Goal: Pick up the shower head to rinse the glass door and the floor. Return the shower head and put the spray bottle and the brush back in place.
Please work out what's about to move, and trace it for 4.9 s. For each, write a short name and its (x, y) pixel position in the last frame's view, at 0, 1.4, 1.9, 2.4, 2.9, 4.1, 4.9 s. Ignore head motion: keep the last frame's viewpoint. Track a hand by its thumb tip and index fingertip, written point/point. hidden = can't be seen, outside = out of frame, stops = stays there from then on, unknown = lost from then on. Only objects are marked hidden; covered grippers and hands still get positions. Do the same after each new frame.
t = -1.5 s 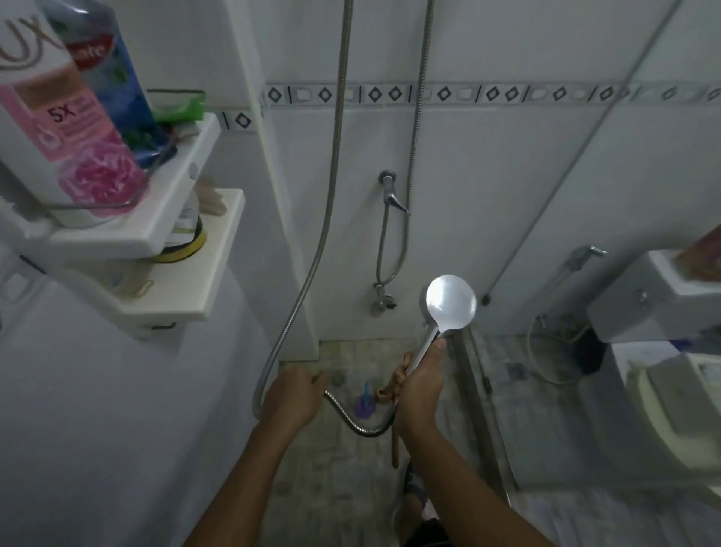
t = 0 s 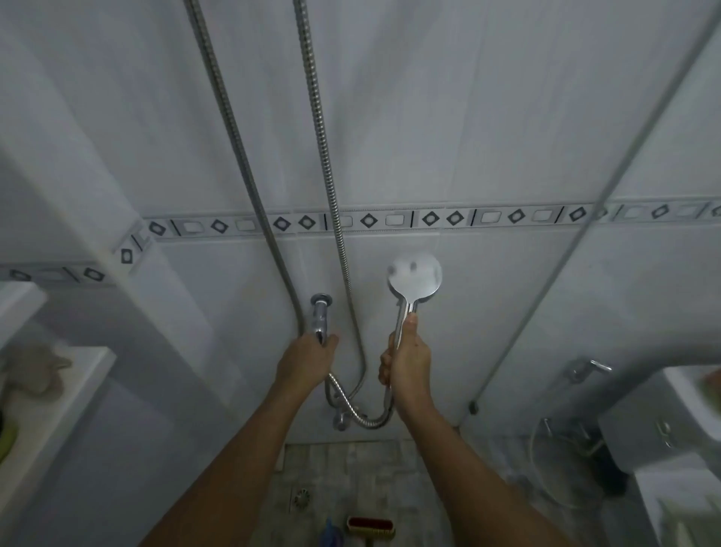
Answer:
wooden scrub brush with yellow bristles: (370, 531) (370, 531) (370, 531) (370, 531) (370, 531) (370, 531) (370, 511)
left hand: (336, 331)/(322, 353) outside outside outside outside (333, 536)/(318, 528) (321, 532)/(316, 536)

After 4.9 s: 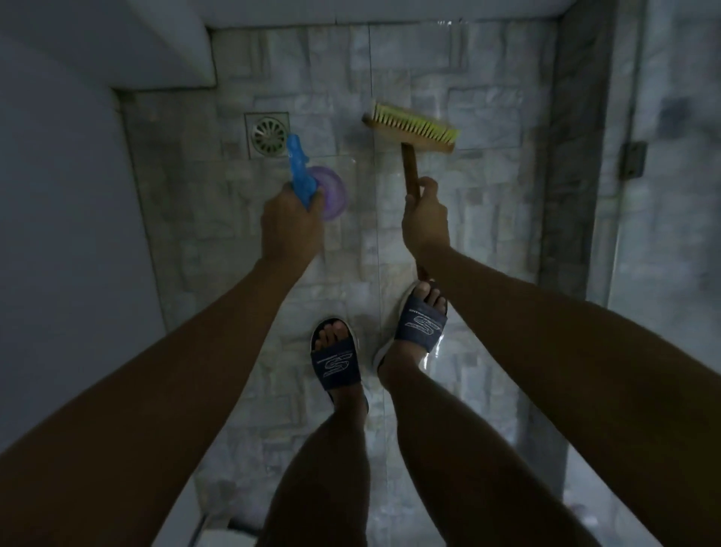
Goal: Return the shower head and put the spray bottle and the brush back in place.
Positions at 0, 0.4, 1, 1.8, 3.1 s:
purple spray bottle with blue trigger: (319, 188) (152, 169) hidden hidden hidden
wooden scrub brush with yellow bristles: (410, 152) (379, 131) hidden hidden hidden
left hand: (319, 184)/(307, 193) (141, 185)/(123, 161) unknown
right hand: (414, 196)/(419, 185) (396, 174)/(366, 181) unknown

